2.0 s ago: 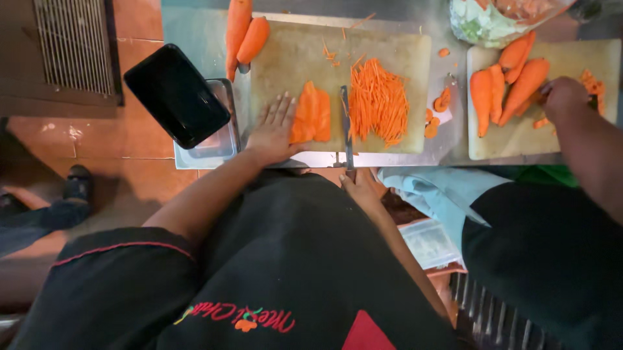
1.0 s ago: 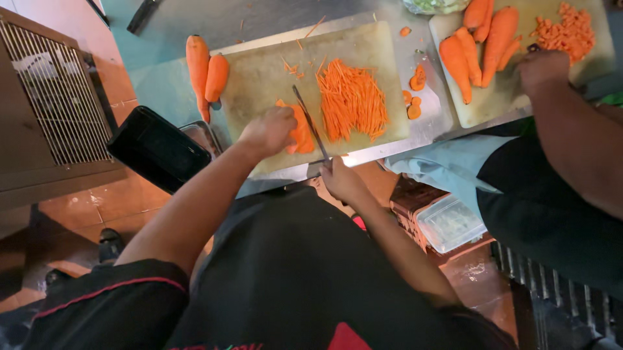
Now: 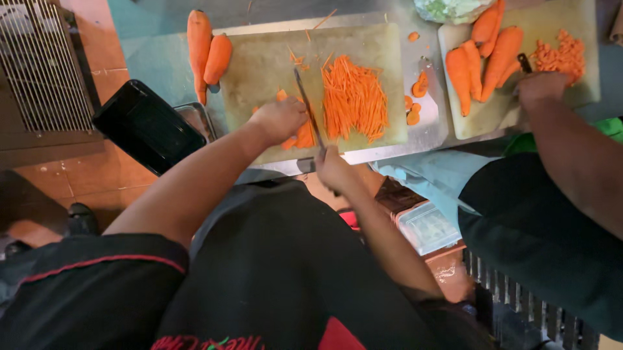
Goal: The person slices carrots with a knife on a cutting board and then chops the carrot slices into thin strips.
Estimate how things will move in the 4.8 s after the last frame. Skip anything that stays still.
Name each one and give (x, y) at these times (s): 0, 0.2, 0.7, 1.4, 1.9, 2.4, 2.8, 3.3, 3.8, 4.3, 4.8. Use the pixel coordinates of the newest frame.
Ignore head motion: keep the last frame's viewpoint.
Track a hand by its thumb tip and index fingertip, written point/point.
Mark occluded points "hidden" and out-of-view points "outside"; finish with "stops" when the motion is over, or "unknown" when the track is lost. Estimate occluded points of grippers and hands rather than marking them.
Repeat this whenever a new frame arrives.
kitchen knife: (314, 124) (315, 120) (312, 137) (311, 131) (312, 123) (311, 134) (315, 126) (314, 137) (316, 127) (317, 145) (322, 143)
right hand: (317, 155)/(328, 154) (319, 154)/(330, 153) (309, 168)/(322, 166) (309, 166)/(324, 167) (314, 159)/(325, 161) (313, 169)/(325, 169) (319, 155)/(330, 156) (317, 170)/(329, 167) (322, 160)/(332, 161) (317, 180)/(330, 179) (324, 178)/(334, 178)

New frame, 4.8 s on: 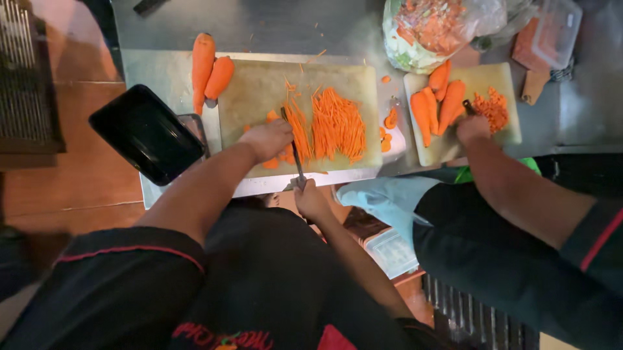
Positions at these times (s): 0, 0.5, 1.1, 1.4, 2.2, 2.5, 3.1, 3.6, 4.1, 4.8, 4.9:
kitchen knife: (296, 157) (308, 152) (308, 162) (296, 152) (300, 152) (296, 150) (291, 152) (295, 156) (287, 155) (297, 143) (296, 144)
right hand: (296, 189)/(305, 191) (308, 176)/(313, 181) (314, 189)/(324, 194) (291, 181)/(304, 181) (301, 185)/(310, 186) (294, 183)/(307, 182) (287, 184)/(299, 183) (294, 191)/(307, 194) (280, 188)/(293, 189) (296, 178)/(305, 177) (294, 176)/(303, 177)

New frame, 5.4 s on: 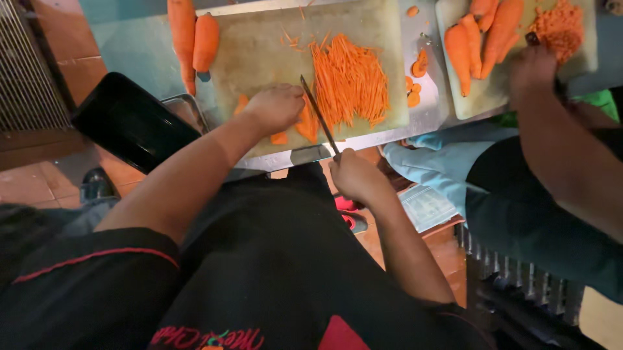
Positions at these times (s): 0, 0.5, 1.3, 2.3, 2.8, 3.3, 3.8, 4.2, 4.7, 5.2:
kitchen knife: (325, 127) (316, 125) (313, 127) (310, 124) (309, 117) (308, 124) (308, 117) (309, 125) (301, 118) (304, 124)
right hand: (336, 162)/(347, 167) (320, 164)/(335, 163) (317, 165)/(331, 165) (309, 161)/(325, 158) (314, 158)/(328, 160) (308, 163)/(325, 161) (312, 157)/(326, 156) (317, 168)/(330, 169) (301, 155)/(313, 153) (308, 167)/(321, 166)

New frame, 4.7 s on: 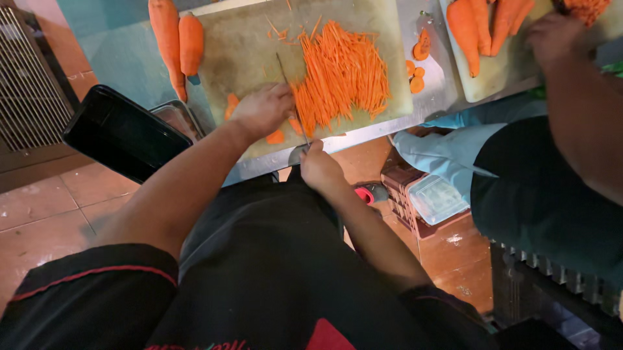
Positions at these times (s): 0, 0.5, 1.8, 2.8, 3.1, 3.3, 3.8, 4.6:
kitchen knife: (297, 113) (302, 118) (311, 125) (303, 123) (303, 125) (298, 114) (296, 117) (294, 120)
left hand: (291, 116)/(290, 109) (290, 114)/(287, 107) (286, 116)/(290, 112) (283, 116)/(288, 111) (282, 117)/(287, 110) (281, 118)/(291, 110) (281, 116)/(289, 110) (275, 117)/(282, 111)
right hand: (300, 152)/(314, 148) (309, 163)/(323, 160) (321, 165)/(334, 163) (308, 163)/(324, 158) (310, 166)/(326, 162) (304, 155)/(319, 155) (300, 160)/(315, 154) (300, 164)/(316, 162)

